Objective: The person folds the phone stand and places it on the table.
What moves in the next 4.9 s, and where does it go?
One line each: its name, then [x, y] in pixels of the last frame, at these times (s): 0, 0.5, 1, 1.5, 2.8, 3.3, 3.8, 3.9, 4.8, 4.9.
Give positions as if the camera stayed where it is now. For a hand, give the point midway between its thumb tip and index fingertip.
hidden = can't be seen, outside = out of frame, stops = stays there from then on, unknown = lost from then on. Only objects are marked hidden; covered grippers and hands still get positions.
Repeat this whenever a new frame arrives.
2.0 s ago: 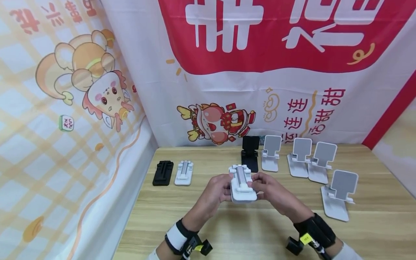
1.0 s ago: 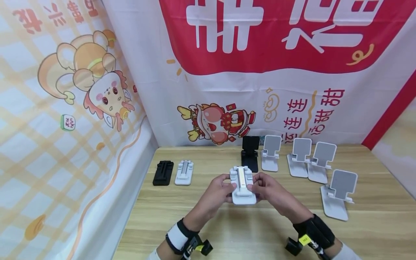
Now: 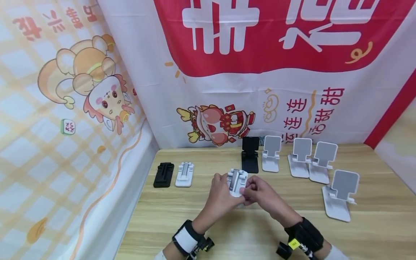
white folding phone stand: [237, 184] [218, 176] [207, 171] [207, 170] [205, 174] stops
white folding phone stand: [341, 195] [341, 195] [334, 198] [336, 195] [264, 192] [257, 184] [257, 187] [256, 187] [243, 180] [241, 180]
left hand: [235, 185] [215, 179] [205, 177] [205, 175] [253, 198] [248, 190] [249, 191] [248, 192] [235, 179] [233, 179]
right hand: [240, 186] [280, 175] [333, 171] [334, 174] [261, 169] [255, 169] [254, 167] [253, 165] [238, 194] [238, 195]

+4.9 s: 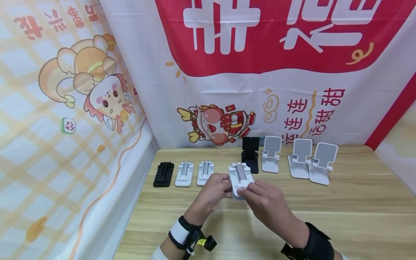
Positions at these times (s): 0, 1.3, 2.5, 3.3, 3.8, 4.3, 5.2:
white folding phone stand: [241, 180] [243, 189] [240, 173] [232, 168] [224, 173] stops
black folding phone stand: [250, 153] [250, 153] [250, 153] [250, 153] [248, 156] [247, 158] [240, 186]
left hand: [233, 179] [237, 184] [233, 175] [231, 176] [231, 188] [219, 200] [235, 188]
right hand: [238, 195] [248, 179] [254, 179] [259, 173] [248, 139] [247, 142] [237, 159]

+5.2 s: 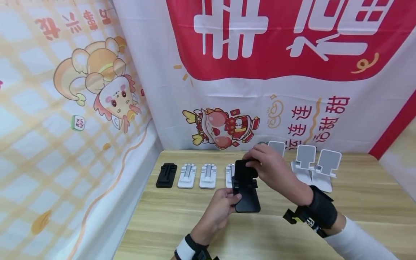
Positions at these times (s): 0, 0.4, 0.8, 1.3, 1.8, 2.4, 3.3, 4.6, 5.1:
black folding phone stand: [246, 187] [246, 186] [248, 190] [241, 188] [236, 188] [232, 183] [235, 185] [223, 187] [169, 200]
white folding phone stand: [276, 149] [276, 149] [276, 149] [276, 149] [276, 149] [276, 149] [276, 149] [276, 149] [273, 159]
left hand: [238, 191] [238, 190] [240, 192] [234, 190] [228, 186] [221, 180] [222, 179] [216, 190] [165, 204]
right hand: [241, 161] [239, 166] [240, 171] [241, 167] [235, 187] [236, 175] [240, 175] [237, 180] [274, 151]

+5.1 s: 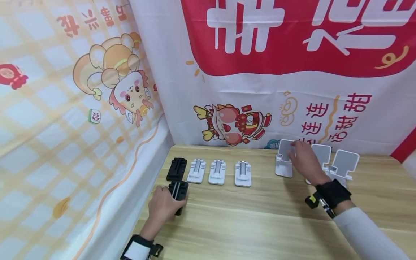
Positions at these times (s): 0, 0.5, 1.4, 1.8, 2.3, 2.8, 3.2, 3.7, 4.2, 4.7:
black folding phone stand: [178, 194] [168, 198] [161, 206] stops
white folding phone stand: [285, 158] [284, 158] [275, 160] [248, 181] [240, 197] [240, 195] [242, 201] [239, 199] [235, 201] [221, 190]
left hand: [174, 197] [163, 202] [183, 185] [224, 181] [230, 191] [231, 188] [236, 191] [231, 188] [229, 186] [218, 180]
right hand: [286, 149] [284, 142] [274, 142] [249, 154] [234, 170] [232, 178] [235, 178] [235, 179] [233, 187] [224, 200]

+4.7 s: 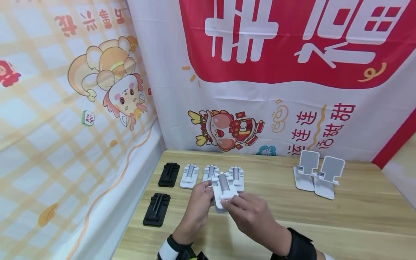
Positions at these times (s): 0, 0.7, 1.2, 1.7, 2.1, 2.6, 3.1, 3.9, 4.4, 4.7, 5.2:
white folding phone stand: [224, 191] [228, 202] [232, 202] [231, 203] [227, 198] [218, 200] [180, 206] [181, 205] [179, 209] stops
white folding phone stand: [306, 170] [306, 170] [306, 170] [306, 170] [306, 170] [306, 170] [304, 172] [305, 172] [297, 172] [269, 179] [252, 193]
left hand: [213, 184] [218, 188] [219, 187] [220, 191] [223, 194] [212, 200] [176, 206] [177, 208] [195, 193] [229, 191] [244, 200]
right hand: [221, 203] [232, 184] [235, 185] [234, 188] [231, 190] [240, 189] [298, 164] [303, 153] [293, 154] [268, 159] [247, 171]

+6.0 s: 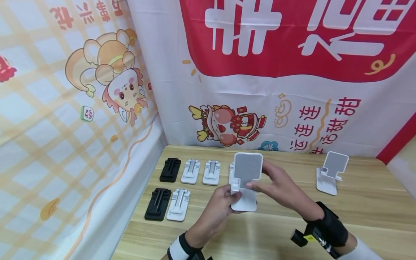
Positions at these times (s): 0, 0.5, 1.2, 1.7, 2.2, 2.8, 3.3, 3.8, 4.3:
white folding phone stand: [246, 183] [249, 190] [246, 191] [236, 180] [235, 181] [244, 189] [243, 194] [240, 191] [235, 193]
left hand: [239, 187] [243, 192] [241, 192] [231, 177] [227, 178] [235, 187] [234, 186] [231, 182] [231, 194]
right hand: [244, 171] [243, 172] [246, 173] [231, 194] [241, 172] [245, 175] [242, 179] [242, 179] [237, 186]

